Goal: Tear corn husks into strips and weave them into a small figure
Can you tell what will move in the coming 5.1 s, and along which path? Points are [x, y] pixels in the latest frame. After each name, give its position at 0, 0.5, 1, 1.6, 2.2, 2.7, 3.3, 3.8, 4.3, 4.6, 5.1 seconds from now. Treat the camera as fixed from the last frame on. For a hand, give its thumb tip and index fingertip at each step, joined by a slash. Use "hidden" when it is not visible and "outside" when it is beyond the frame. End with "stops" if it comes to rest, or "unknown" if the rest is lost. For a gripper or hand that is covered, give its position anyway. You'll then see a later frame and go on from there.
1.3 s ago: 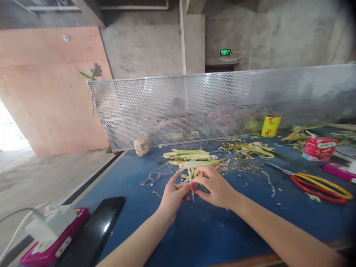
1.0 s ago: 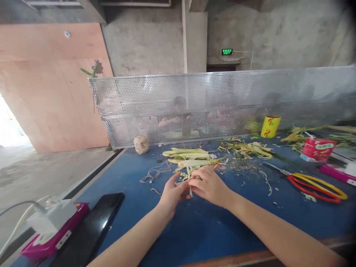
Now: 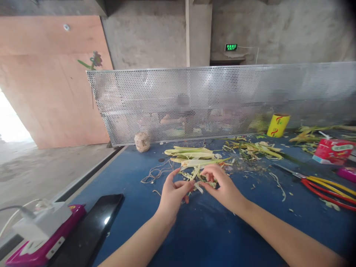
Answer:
small woven corn husk piece: [196, 182] [197, 186] [197, 186] [197, 188] [201, 186] [203, 185] [202, 182] [199, 181] [199, 190] [202, 190] [202, 190]
left hand: [196, 179]/[182, 170] [198, 183]/[185, 172] [200, 190]/[191, 174] [196, 186]/[191, 179] [204, 186]/[193, 174] [205, 189]/[194, 172] [203, 185]/[192, 171] [199, 182]/[189, 170] [200, 190]/[191, 173] [201, 196]/[198, 173] [204, 197]/[200, 173]
right hand: [202, 182]/[202, 177] [201, 189]/[201, 191] [200, 188]/[201, 188] [203, 191]/[197, 193] [201, 183]/[208, 189] [203, 181]/[212, 183] [202, 179]/[206, 176] [205, 184]/[200, 183] [204, 192]/[200, 194] [203, 188]/[205, 190] [202, 192]/[204, 188]

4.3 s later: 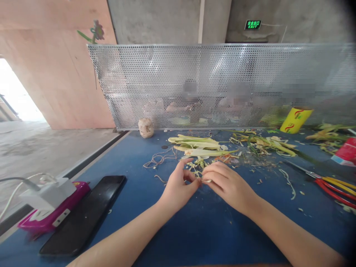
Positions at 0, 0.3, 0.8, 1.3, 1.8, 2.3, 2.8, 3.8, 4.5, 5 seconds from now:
left hand: [202, 180]/[194, 161] [203, 185]/[202, 162] [206, 187]/[204, 163] [207, 179]/[199, 160] [205, 182]/[200, 161] [201, 189]/[206, 162] [199, 192]/[208, 164] [199, 188]/[202, 160] [200, 180]/[201, 153] [198, 178]/[191, 147]
right hand: [207, 181]/[202, 183] [206, 178]/[207, 180] [205, 181]/[206, 178] [207, 177]/[206, 179] [209, 181]/[207, 185] [211, 186]/[211, 178] [212, 188]/[211, 180] [210, 183]/[203, 174] [210, 179]/[205, 170] [208, 177]/[208, 171]

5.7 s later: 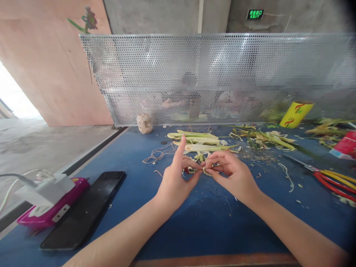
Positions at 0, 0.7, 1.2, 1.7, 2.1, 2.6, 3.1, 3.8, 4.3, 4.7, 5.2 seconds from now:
left hand: [199, 172]/[183, 136] [199, 173]/[190, 140] [199, 172]/[185, 140] [201, 170]/[180, 142] [202, 170]/[180, 143] [203, 169]/[178, 144] [202, 169]/[180, 149] [200, 174]/[174, 147] [204, 173]/[183, 148] [204, 172]/[183, 145] [205, 177]/[185, 147]
right hand: [209, 171]/[209, 161] [208, 172]/[210, 161] [206, 176]/[206, 160] [206, 172]/[207, 161] [207, 171]/[202, 156] [209, 174]/[205, 152] [209, 177]/[203, 156] [207, 173]/[199, 158] [208, 175]/[201, 153] [205, 175]/[211, 143] [211, 168]/[212, 141]

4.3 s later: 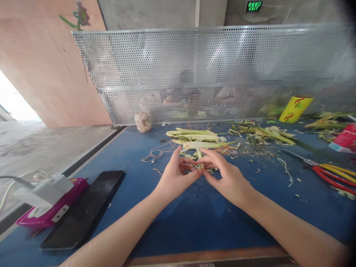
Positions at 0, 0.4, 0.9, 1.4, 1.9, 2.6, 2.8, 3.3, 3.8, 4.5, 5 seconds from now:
left hand: [202, 171]/[181, 146] [203, 169]/[182, 143] [204, 174]/[183, 145] [206, 175]/[190, 148] [206, 172]/[192, 148] [205, 170]/[187, 144] [204, 169]/[185, 143] [198, 160]/[181, 142] [200, 162]/[182, 139] [197, 160]/[184, 138] [202, 174]/[186, 145]
right hand: [206, 172]/[199, 150] [204, 173]/[209, 140] [209, 165]/[210, 138] [206, 166]/[205, 145] [206, 167]/[204, 149] [202, 173]/[204, 179] [204, 172]/[207, 181] [205, 169]/[205, 173] [199, 167]/[196, 169] [200, 166]/[206, 174] [200, 173]/[201, 171]

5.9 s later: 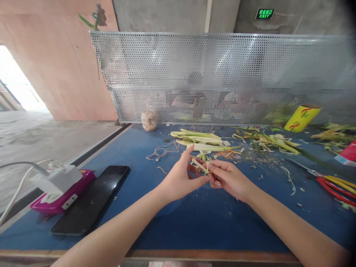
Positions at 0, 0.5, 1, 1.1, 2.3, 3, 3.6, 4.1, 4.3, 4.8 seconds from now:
left hand: [209, 178]/[197, 147] [208, 173]/[195, 145] [210, 171]/[194, 144] [210, 173]/[193, 144] [204, 162]/[184, 140] [204, 166]/[191, 140] [210, 176]/[194, 144] [212, 181]/[195, 147] [211, 179]/[195, 148] [208, 176]/[193, 144]
right hand: [207, 165]/[205, 172] [205, 169]/[201, 168] [212, 165]/[208, 166] [210, 164]/[206, 165] [209, 168]/[203, 170] [205, 176]/[205, 181] [206, 173]/[203, 175] [206, 171]/[208, 177] [207, 166]/[207, 174] [206, 168]/[206, 168]

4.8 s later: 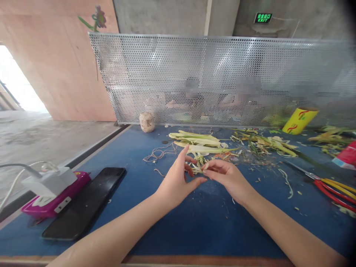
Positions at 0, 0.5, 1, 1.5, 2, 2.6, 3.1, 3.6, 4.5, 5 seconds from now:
left hand: [205, 179]/[190, 146] [202, 174]/[190, 144] [206, 172]/[194, 148] [201, 166]/[191, 148] [202, 172]/[189, 145] [200, 178]/[182, 148] [200, 168]/[193, 149] [202, 177]/[195, 143] [203, 167]/[188, 149] [198, 162]/[186, 148]
right hand: [203, 171]/[203, 171] [205, 169]/[204, 169] [207, 168]/[207, 170] [208, 165]/[206, 168] [201, 171]/[199, 170] [201, 176]/[200, 178] [204, 169]/[205, 177] [203, 169]/[208, 180] [203, 165]/[211, 182] [199, 179]/[195, 175]

